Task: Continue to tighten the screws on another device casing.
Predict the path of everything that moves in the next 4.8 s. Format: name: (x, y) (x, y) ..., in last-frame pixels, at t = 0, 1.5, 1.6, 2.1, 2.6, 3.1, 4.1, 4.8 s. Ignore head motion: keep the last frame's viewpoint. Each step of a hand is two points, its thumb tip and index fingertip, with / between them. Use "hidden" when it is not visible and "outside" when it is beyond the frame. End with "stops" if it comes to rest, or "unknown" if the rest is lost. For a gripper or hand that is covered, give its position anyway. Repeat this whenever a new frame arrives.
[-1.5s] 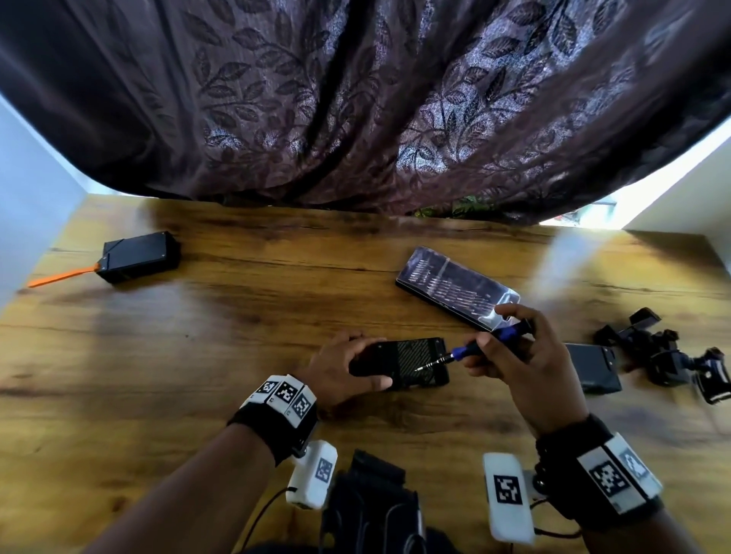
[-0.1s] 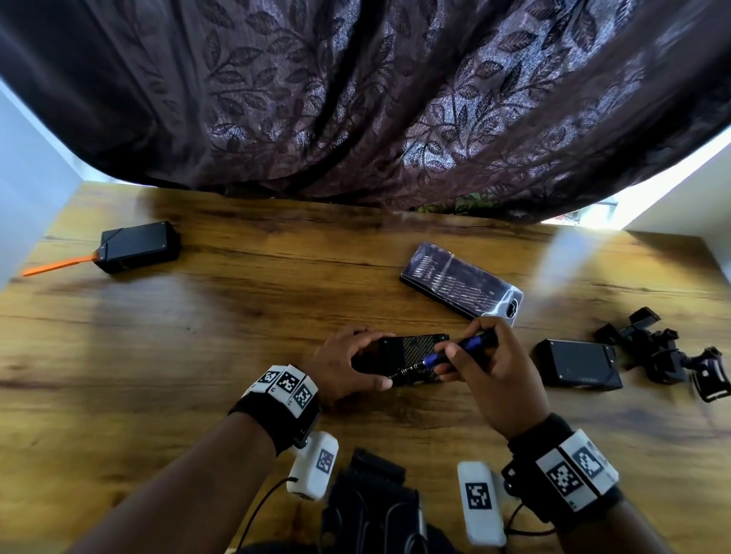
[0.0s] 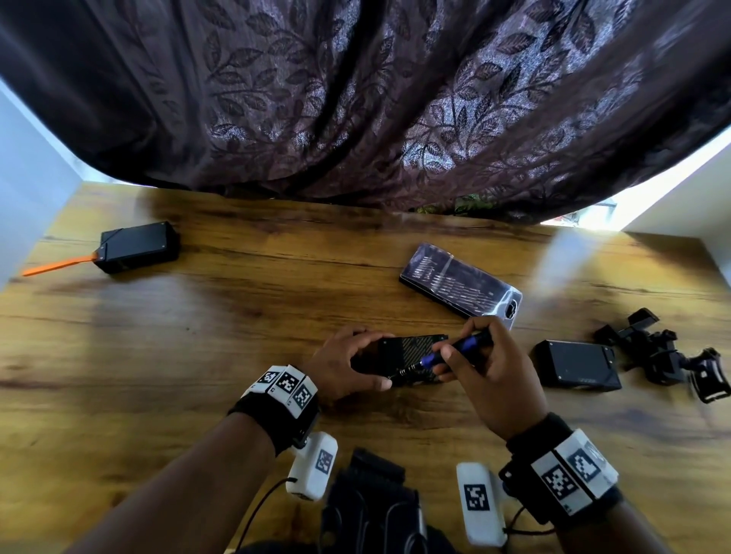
blue and black screwdriver: (441, 355) (399, 367) stops
right hand: (445, 352)/(459, 339) (403, 377)/(382, 352) (393, 364)/(390, 352) (409, 370)/(390, 348) (402, 378)/(377, 340) (400, 368)/(376, 341) (397, 373)/(376, 340) (391, 345)/(399, 349)

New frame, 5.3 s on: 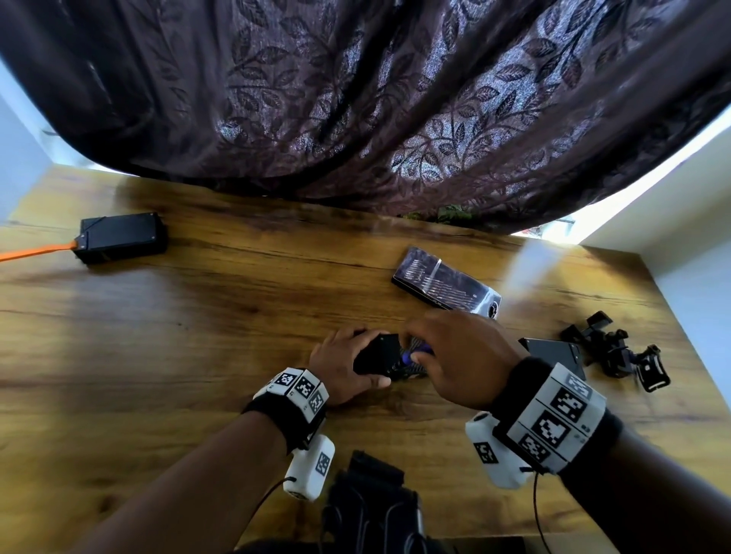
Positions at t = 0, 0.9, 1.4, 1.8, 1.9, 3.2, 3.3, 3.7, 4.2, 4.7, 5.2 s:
blue and black screwdriver: (410, 355) (407, 353) (407, 353) (411, 356) (412, 356) (487, 357) (481, 359) (453, 368) (450, 365) stops
left hand: (388, 376)/(381, 324) (389, 377)/(379, 324) (389, 378)/(381, 324) (388, 377)/(379, 325) (388, 377)/(380, 325) (396, 370)/(391, 332) (396, 372)/(397, 335) (395, 371)/(397, 334) (394, 369)/(396, 333) (392, 368)/(391, 333) (392, 367)/(390, 331)
right hand: (411, 352)/(402, 344) (407, 358)/(390, 332) (404, 353)/(393, 325) (406, 334)/(415, 335) (408, 330)/(421, 339) (500, 356)/(497, 354) (493, 361)/(492, 356) (461, 368)/(463, 368) (457, 364)/(458, 365) (454, 365)/(455, 365) (452, 362)/(454, 360)

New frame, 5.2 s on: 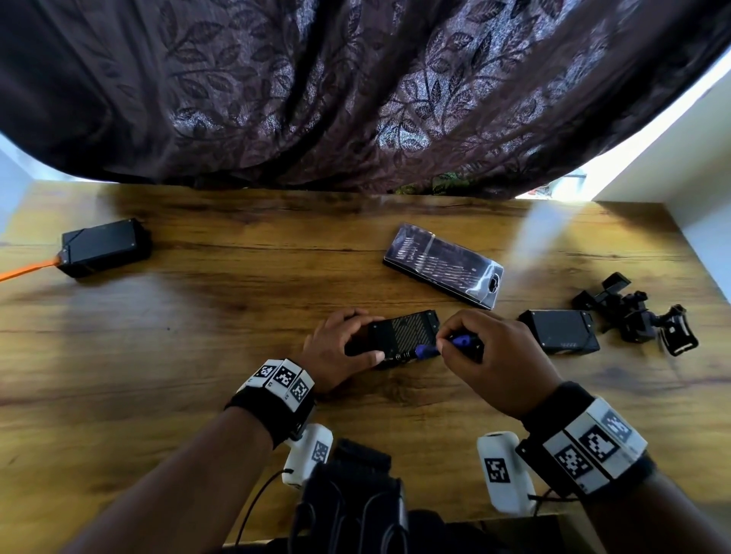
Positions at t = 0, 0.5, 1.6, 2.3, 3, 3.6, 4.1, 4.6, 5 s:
blue and black screwdriver: (434, 347) (424, 347) (399, 344) (392, 346) (393, 346) (395, 346) (396, 349) (416, 334) (432, 322)
right hand: (440, 346)/(441, 345) (426, 346)/(429, 346) (407, 345)/(398, 333) (390, 348)/(392, 334) (373, 344)/(401, 339) (373, 327)/(405, 331) (384, 337)/(420, 342) (394, 344)/(416, 344) (403, 343)/(432, 338)

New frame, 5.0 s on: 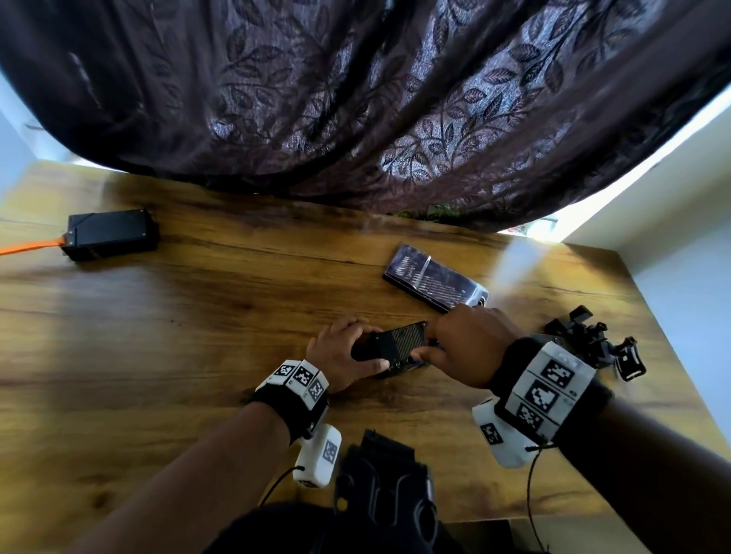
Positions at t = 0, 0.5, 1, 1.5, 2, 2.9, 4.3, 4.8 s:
black device casing: (391, 347) (399, 348) (405, 345) (404, 345) (408, 351) (397, 366) (401, 374) (407, 373)
blue and black screwdriver: (435, 332) (453, 321) (479, 328) (507, 340) (465, 320) (455, 350) (484, 351) (504, 364)
left hand: (387, 360)/(381, 327) (395, 365)/(381, 329) (406, 367)/(382, 331) (408, 369)/(385, 323) (395, 329)/(383, 356) (373, 370)/(371, 378) (414, 389)/(405, 338) (424, 388)/(431, 352)
right hand: (410, 349)/(433, 346) (457, 331)/(461, 329) (484, 338)/(482, 335) (497, 358)/(499, 363) (435, 352)/(447, 339) (423, 374)/(433, 366) (492, 364)/(486, 359) (511, 370)/(517, 361)

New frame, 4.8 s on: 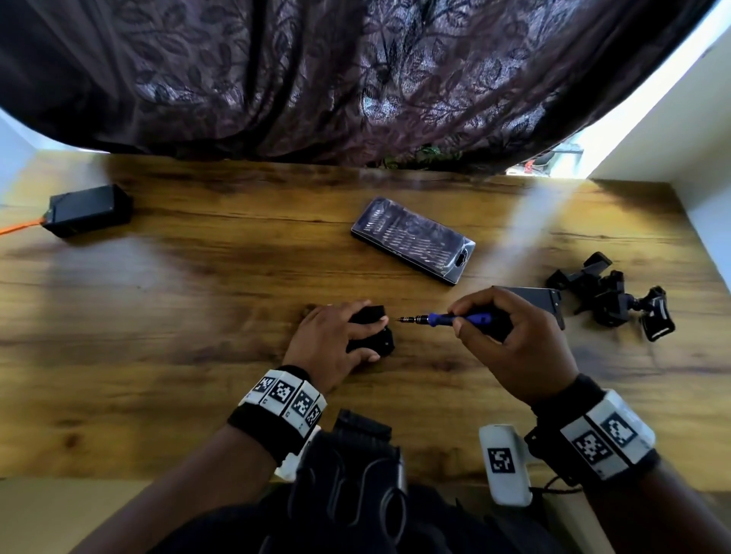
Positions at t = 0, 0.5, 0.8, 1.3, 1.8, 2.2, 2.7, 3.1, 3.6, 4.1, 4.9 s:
blue and black screwdriver: (448, 320) (438, 324) (435, 324) (410, 312) (384, 305) (386, 310) (386, 314) (393, 310) (392, 307) (399, 303) (394, 297)
right hand: (458, 326)/(461, 315) (447, 327)/(449, 317) (444, 326)/(445, 317) (408, 313)/(404, 307) (390, 304)/(373, 295) (395, 307)/(380, 304) (375, 300)/(377, 290) (383, 298)/(382, 292) (385, 299)/(381, 294) (397, 303)/(396, 297) (386, 294)/(392, 285)

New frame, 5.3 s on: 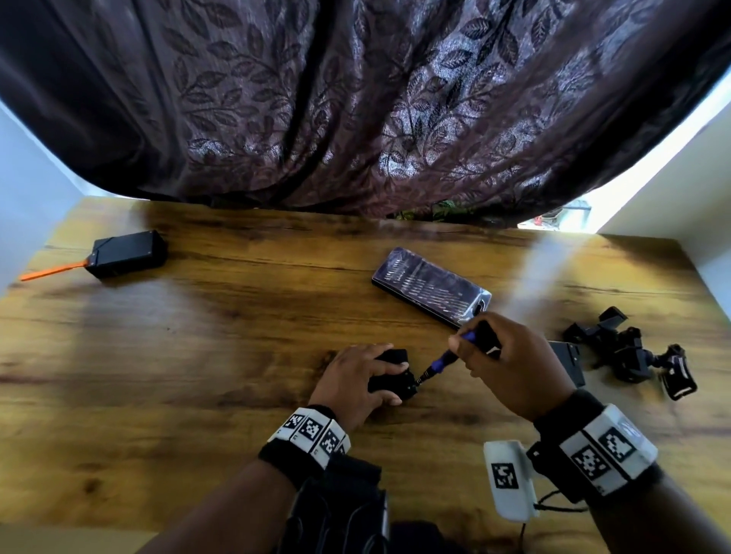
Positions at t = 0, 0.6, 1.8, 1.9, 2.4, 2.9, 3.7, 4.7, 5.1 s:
black device casing: (384, 377) (383, 375) (384, 372) (383, 367) (379, 355) (358, 353) stops
blue and black screwdriver: (451, 355) (454, 361) (430, 364) (424, 366) (409, 356) (411, 355) (407, 352) (408, 355) (403, 357)
left hand: (399, 394)/(406, 357) (399, 396)/(405, 358) (398, 395)/(405, 358) (395, 392)/(403, 354) (387, 375)/(398, 338) (347, 373)/(349, 323) stops
right hand: (452, 340)/(462, 346) (455, 348)/(463, 351) (430, 349)/(432, 349) (423, 349)/(426, 347) (410, 339)/(417, 337) (412, 337)/(427, 344) (422, 353)/(401, 339) (415, 328)/(421, 349) (394, 344)/(399, 344)

